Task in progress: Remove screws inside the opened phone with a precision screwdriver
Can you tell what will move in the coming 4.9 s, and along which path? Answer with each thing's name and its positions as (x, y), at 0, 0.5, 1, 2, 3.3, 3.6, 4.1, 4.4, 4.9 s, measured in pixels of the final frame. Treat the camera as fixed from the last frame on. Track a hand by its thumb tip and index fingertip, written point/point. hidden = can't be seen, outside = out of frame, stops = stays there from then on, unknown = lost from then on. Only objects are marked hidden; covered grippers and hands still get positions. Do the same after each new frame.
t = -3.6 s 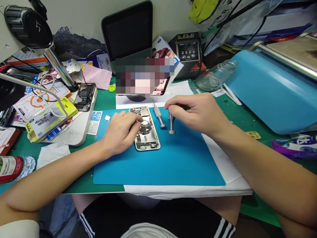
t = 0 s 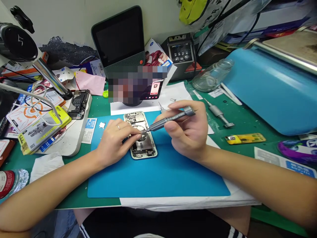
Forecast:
dark gray precision screwdriver: (169, 120) (170, 118) (172, 116) (169, 118) (170, 119) (170, 119) (170, 118) (180, 117) (160, 138)
left hand: (141, 135)/(140, 136) (140, 134)/(140, 133) (139, 133)/(139, 133) (139, 133)/(139, 132) (139, 132)/(138, 133) (139, 132)/(138, 133) (140, 133)/(138, 131) (129, 133)/(131, 130) (135, 144)/(137, 140)
right hand: (164, 125)/(169, 108) (163, 121)/(175, 105) (166, 119)/(176, 105) (158, 123)/(171, 108) (161, 123)/(174, 110) (161, 124)/(174, 109) (163, 123)/(175, 109) (178, 121)/(190, 104) (158, 142)/(161, 127)

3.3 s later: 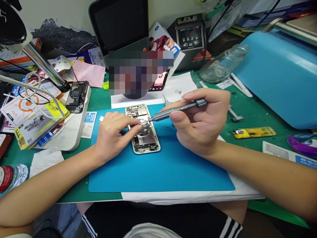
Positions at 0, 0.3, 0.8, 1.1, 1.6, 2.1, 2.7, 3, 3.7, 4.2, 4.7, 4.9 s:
dark gray precision screwdriver: (177, 110) (177, 110) (178, 110) (190, 108) (166, 131) (161, 135) (156, 137) (155, 138) (150, 141) stops
left hand: (141, 125)/(140, 127) (141, 125)/(140, 127) (143, 127)/(140, 125) (131, 127)/(133, 123) (137, 138)/(139, 134) (136, 142)/(141, 137) (137, 144)/(141, 139) (138, 143)/(142, 137) (138, 143)/(142, 137) (138, 143)/(142, 138) (139, 143)/(143, 138) (134, 134)/(140, 135)
right hand: (167, 116)/(183, 101) (167, 116)/(182, 99) (169, 115)/(184, 99) (187, 113)/(203, 92) (162, 136)/(170, 119) (157, 141)/(159, 125) (155, 143)/(157, 127) (157, 146)/(155, 129) (161, 155)/(151, 134) (156, 140)/(144, 137) (156, 141)/(142, 140) (156, 141)/(144, 136)

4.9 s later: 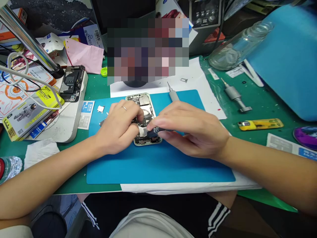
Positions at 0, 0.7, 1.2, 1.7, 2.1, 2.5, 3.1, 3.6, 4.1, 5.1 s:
dark gray precision screwdriver: (156, 132) (150, 144) (182, 102) (178, 92) (177, 92) (177, 93) (176, 93) (186, 99) (161, 127) (145, 131)
left hand: (134, 124)/(140, 125) (131, 118)/(138, 121) (133, 119)/(139, 121) (142, 116)/(142, 117) (142, 116)/(142, 117) (142, 116)/(141, 118) (144, 118)/(141, 117) (129, 121)/(130, 119) (172, 194)/(152, 182) (167, 191)/(153, 176)
right hand: (159, 131)/(148, 126) (150, 150)/(148, 152) (171, 111)/(195, 91) (170, 97)/(190, 76) (169, 97)/(188, 76) (170, 99)/(186, 77) (169, 100)/(186, 78) (174, 108)/(206, 76) (156, 133)/(168, 113) (145, 138)/(147, 121)

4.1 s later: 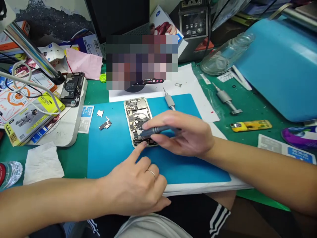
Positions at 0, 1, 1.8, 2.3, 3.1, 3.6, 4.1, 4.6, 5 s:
dark gray precision screwdriver: (157, 130) (143, 134) (137, 138) (139, 137) (135, 137) stops
left hand: (170, 196)/(151, 184) (166, 193)/(152, 178) (166, 195)/(151, 178) (165, 194)/(151, 177) (164, 193)/(149, 177) (165, 193)/(149, 178) (164, 194)/(149, 176) (166, 195)/(148, 176) (167, 193)/(152, 183)
right hand: (153, 136)/(162, 118) (143, 141)/(144, 126) (141, 139)/(130, 133) (141, 143)/(129, 131) (139, 137)/(128, 134) (142, 146)/(128, 137) (148, 139)/(130, 132) (143, 140)/(130, 137) (143, 138)/(130, 134)

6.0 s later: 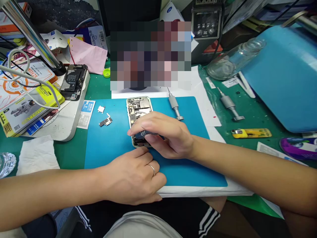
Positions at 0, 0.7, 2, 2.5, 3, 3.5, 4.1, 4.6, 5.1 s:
dark gray precision screwdriver: (141, 134) (146, 131) (175, 127) (171, 114) (162, 115) (160, 108) (165, 106) (160, 98) (162, 95)
silver precision screwdriver: (174, 103) (174, 103) (174, 103) (174, 103) (176, 103) (177, 104) (182, 104) (178, 106) (221, 81)
right hand: (148, 136)/(137, 129) (146, 134)/(134, 128) (175, 116)/(169, 117) (172, 115)/(164, 115) (164, 115)/(156, 115) (170, 104)/(164, 99) (166, 116)/(168, 105) (159, 113)/(167, 109) (210, 88)/(191, 82)

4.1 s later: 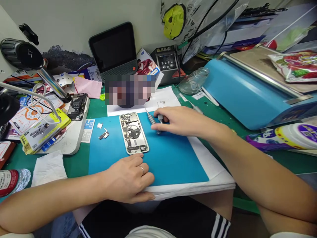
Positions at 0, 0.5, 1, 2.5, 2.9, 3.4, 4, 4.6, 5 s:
dark gray precision screwdriver: (152, 120) (146, 114) (144, 113) stops
silver precision screwdriver: (160, 118) (158, 119) (168, 106) (129, 133) (130, 128) (128, 124) stops
right hand: (152, 127)/(155, 119) (147, 126)/(154, 122) (171, 108)/(158, 105) (135, 143)/(134, 130) (136, 142)/(133, 129) (135, 142)/(134, 126) (135, 141)/(131, 131) (135, 141)/(133, 127) (135, 141)/(133, 127)

